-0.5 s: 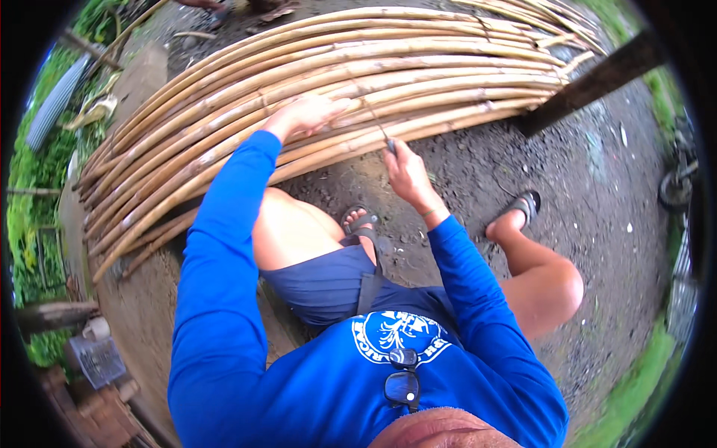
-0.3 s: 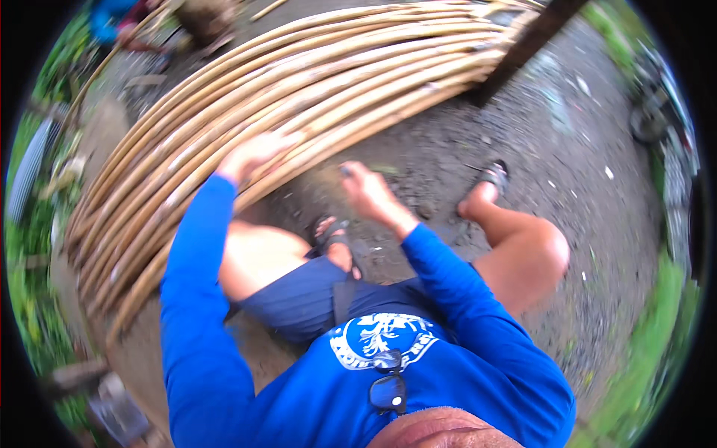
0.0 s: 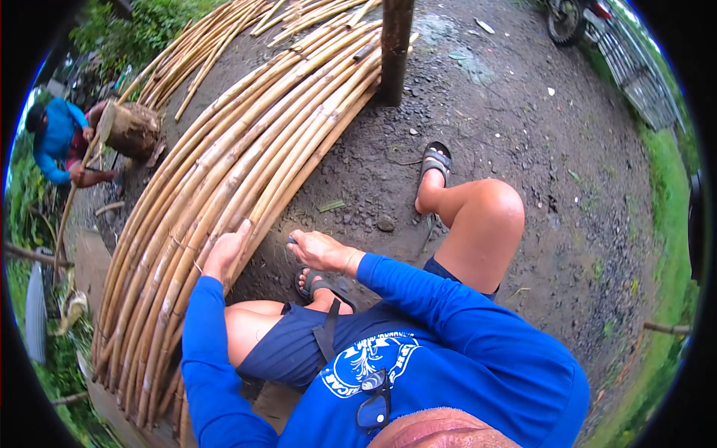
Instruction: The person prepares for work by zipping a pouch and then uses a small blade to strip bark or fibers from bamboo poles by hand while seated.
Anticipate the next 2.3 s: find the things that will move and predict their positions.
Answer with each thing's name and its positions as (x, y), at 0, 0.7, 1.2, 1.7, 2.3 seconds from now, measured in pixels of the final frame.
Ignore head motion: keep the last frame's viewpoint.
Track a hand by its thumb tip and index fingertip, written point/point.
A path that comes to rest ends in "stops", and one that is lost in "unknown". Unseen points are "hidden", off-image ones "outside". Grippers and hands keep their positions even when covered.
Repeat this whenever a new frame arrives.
small knife with dark handle: (290, 240) (296, 232) (309, 238) (316, 243) (234, 200)
long bamboo pole: (251, 225) (254, 223) (264, 224) (280, 233) (217, 200)
left hand: (245, 221)/(241, 248) (264, 231)/(250, 228) (273, 235)/(261, 231) (290, 244)/(280, 246) (228, 207)/(211, 204)
right hand: (291, 247)/(295, 242) (295, 237)/(303, 236) (310, 243)/(313, 237) (315, 245)/(321, 242) (251, 213)/(259, 212)

